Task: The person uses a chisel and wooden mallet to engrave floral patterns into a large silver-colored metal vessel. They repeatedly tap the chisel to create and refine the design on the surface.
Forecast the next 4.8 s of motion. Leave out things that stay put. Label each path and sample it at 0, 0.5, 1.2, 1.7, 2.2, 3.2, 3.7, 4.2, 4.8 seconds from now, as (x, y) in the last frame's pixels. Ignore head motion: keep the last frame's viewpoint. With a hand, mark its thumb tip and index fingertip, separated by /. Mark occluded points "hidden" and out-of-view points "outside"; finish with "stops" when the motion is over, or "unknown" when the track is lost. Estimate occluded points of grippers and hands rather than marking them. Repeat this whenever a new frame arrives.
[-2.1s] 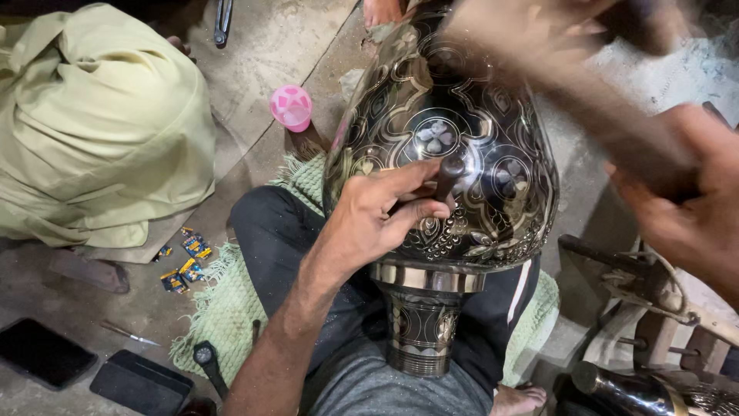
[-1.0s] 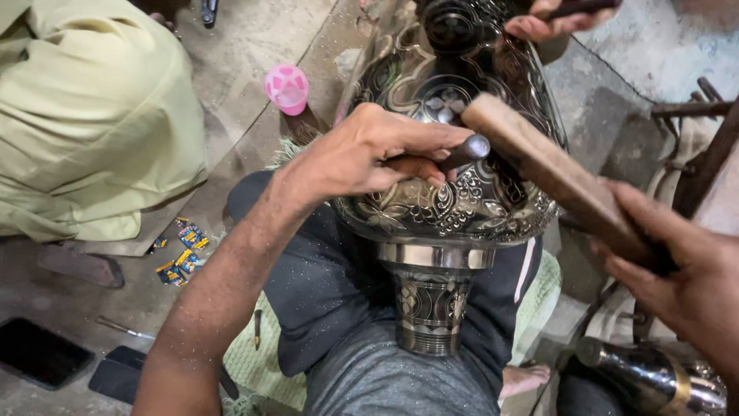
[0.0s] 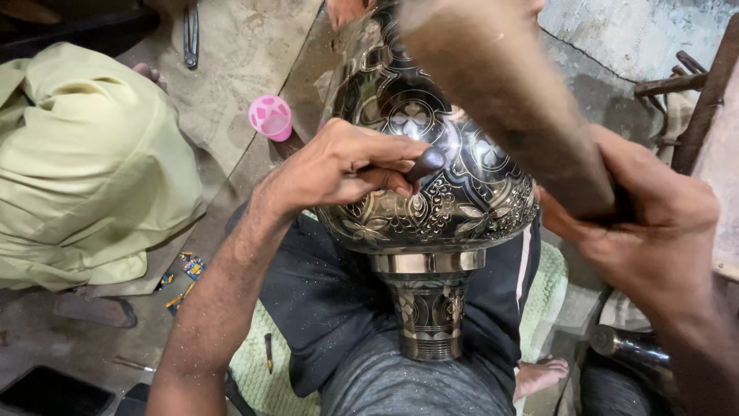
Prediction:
flat wooden mallet stick: (525, 116) (487, 153) (517, 158) (485, 126) (467, 141) (510, 118) (500, 129) (460, 134) (444, 132)
dark metal engraving chisel: (424, 168) (415, 176) (413, 155) (413, 148) (406, 160) (415, 146) (394, 151) (394, 159) (399, 161)
left hand: (394, 178)/(425, 149) (378, 174)/(420, 159) (395, 175)/(421, 136) (393, 168)/(420, 133) (394, 169)/(411, 150) (394, 168)/(418, 133) (388, 177)/(404, 141) (383, 173)/(402, 136) (386, 180)/(404, 152)
right hand: (546, 188)/(572, 115) (564, 196)/(568, 132) (577, 216)/(578, 169) (570, 179)/(580, 160) (571, 179)/(584, 175) (583, 182)/(594, 153) (579, 187)/(589, 160) (563, 170)/(565, 147) (567, 179)/(568, 148)

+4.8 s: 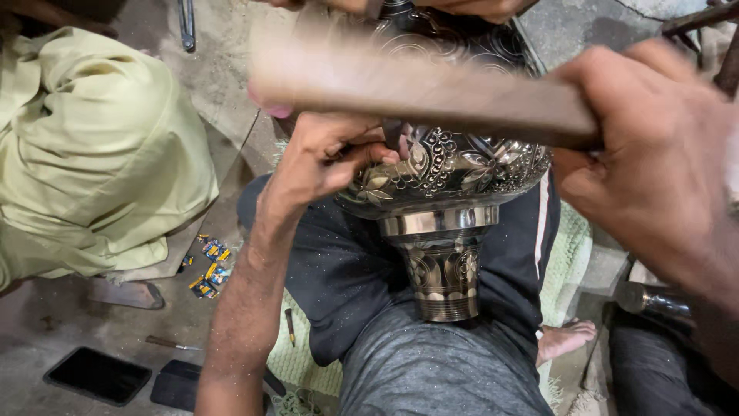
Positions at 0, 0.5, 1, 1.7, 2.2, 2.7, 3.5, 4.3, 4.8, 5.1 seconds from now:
flat wooden mallet stick: (433, 96) (448, 123) (580, 52) (493, 82) (555, 62) (462, 87) (380, 102) (345, 93) (427, 104) (553, 82)
dark metal engraving chisel: (393, 134) (392, 131) (391, 127) (363, 131) (374, 121) (377, 126) (370, 142) (373, 149) (363, 139) (360, 141)
left hand: (381, 156)/(396, 124) (371, 150)/(389, 132) (376, 151)/(403, 118) (372, 146)/(372, 112) (368, 149)/(376, 112) (369, 151)/(381, 113) (370, 156)/(374, 129) (366, 162)/(380, 151) (370, 154)/(370, 123) (373, 158)/(371, 131)
right hand: (571, 134)/(568, 98) (576, 126)/(570, 99) (564, 119)/(582, 80) (587, 133)/(586, 96) (559, 110)/(559, 78) (567, 122)/(571, 90) (525, 140)/(478, 72) (510, 147)/(470, 75) (540, 134)/(500, 81) (557, 123)/(539, 64)

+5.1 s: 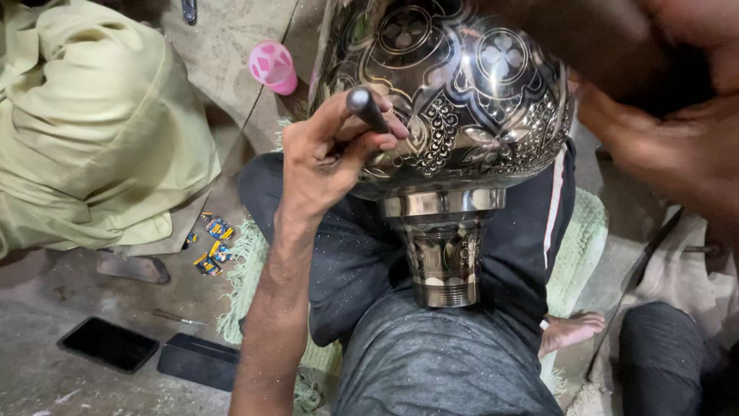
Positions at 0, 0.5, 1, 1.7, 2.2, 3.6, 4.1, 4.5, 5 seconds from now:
flat wooden mallet stick: (589, 40) (453, 50) (407, 86) (398, 110) (327, 107) (361, 71) (365, 148) (350, 149) (397, 161)
dark metal engraving chisel: (369, 112) (360, 112) (362, 129) hidden hidden (361, 144) hidden hidden hidden
left hand: (383, 131)/(381, 100) (378, 128)/(375, 100) (374, 135)/(368, 113) (367, 144)/(364, 122) (360, 146)/(362, 122) (377, 147)/(370, 128) (357, 167)/(349, 152) stops
right hand: (590, 90)/(574, 17) (562, 101)/(535, 27) (546, 96)/(540, 56) (527, 82)/(525, 64) (549, 100)/(532, 64) (548, 100)/(550, 78) (533, 87)/(551, 92) (535, 86)/(540, 76) (587, 112)/(590, 100)

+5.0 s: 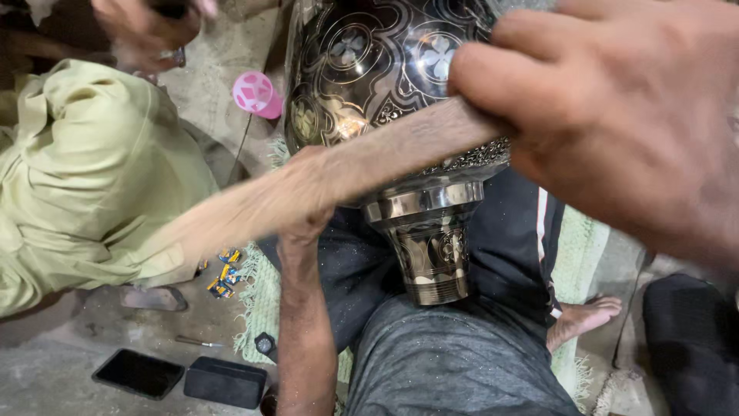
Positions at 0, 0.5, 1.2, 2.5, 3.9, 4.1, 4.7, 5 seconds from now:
flat wooden mallet stick: (341, 179) (425, 86) (496, 220) outside (342, 48) (351, 46) (379, 27) outside
dark metal engraving chisel: hidden (218, 168) (205, 227) (347, 90) (346, 109) (348, 107) (346, 98) (343, 97)
left hand: (331, 177)/(322, 165) (256, 169)/(219, 161) (231, 223)/(211, 217) (367, 109)/(348, 78) (364, 109)/(352, 93) (363, 111)/(352, 94) (360, 111)/(350, 90) (362, 108)/(340, 74)
right hand: (510, 106)/(509, 94) (558, 84)/(564, 82) (490, 305)/(488, 280) outside outside outside outside outside

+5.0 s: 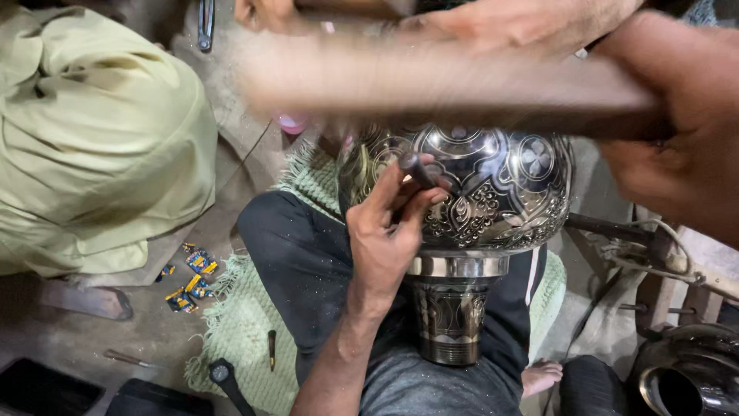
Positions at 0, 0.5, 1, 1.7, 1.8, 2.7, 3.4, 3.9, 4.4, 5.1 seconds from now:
flat wooden mallet stick: (462, 87) (433, 70) (394, 170) (398, 168) (442, 166) (439, 167) (412, 196) (430, 191) (447, 180) (420, 190)
dark metal engraving chisel: (418, 173) (414, 184) (403, 211) (397, 212) (400, 209) (404, 212) hidden hidden hidden hidden
left hand: (431, 188)/(424, 155) (434, 195)/(420, 168) (432, 195)/(423, 178) (421, 200)/(427, 184) (425, 200)/(423, 185) (435, 202)/(428, 190) (435, 207)/(427, 197) (431, 207)/(427, 206) (427, 210)/(418, 212) (429, 209)/(414, 198)
right hand: (601, 117)/(587, 76) (553, 154)/(551, 121) (566, 151)/(546, 125) (565, 157)/(548, 130) (568, 150)/(555, 128) (561, 138)/(552, 128) (547, 163)/(534, 146) (570, 167)/(556, 152) (588, 179)/(569, 158) (538, 167)/(541, 151)

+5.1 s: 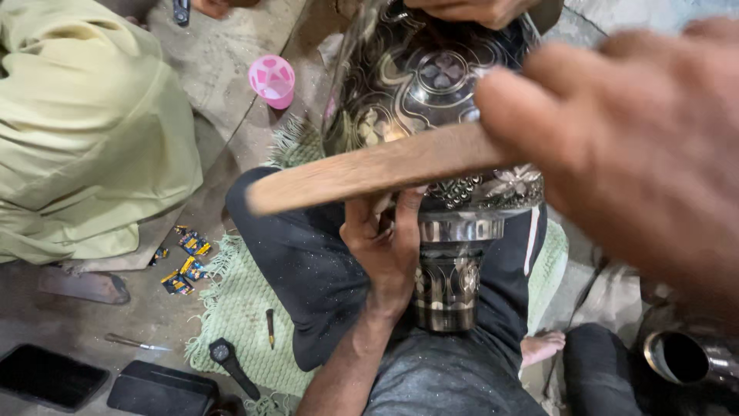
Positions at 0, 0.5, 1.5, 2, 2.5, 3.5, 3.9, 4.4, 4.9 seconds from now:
flat wooden mallet stick: (398, 165) (299, 204) (429, 185) (425, 138) (320, 244) (419, 205) (387, 219) (436, 202) (383, 226)
dark metal engraving chisel: hidden hidden hidden (377, 196) (368, 184) (384, 185) (390, 185) hidden hidden
left hand: (414, 185)/(397, 174) (403, 190)/(381, 178) (395, 197)/(388, 201) (409, 187)/(386, 177) (417, 197)/(381, 175) (419, 197)/(385, 177) (417, 202)/(381, 176) (391, 196)/(375, 187) (402, 206)/(375, 179)
right hand: (524, 131)/(527, 112) (505, 147)/(517, 136) (483, 129)/(498, 115) (582, 135)/(592, 118) (530, 170)/(521, 146) (514, 184)/(524, 156) (538, 207)/(538, 185) (513, 157)/(521, 131) (543, 179)/(556, 163)

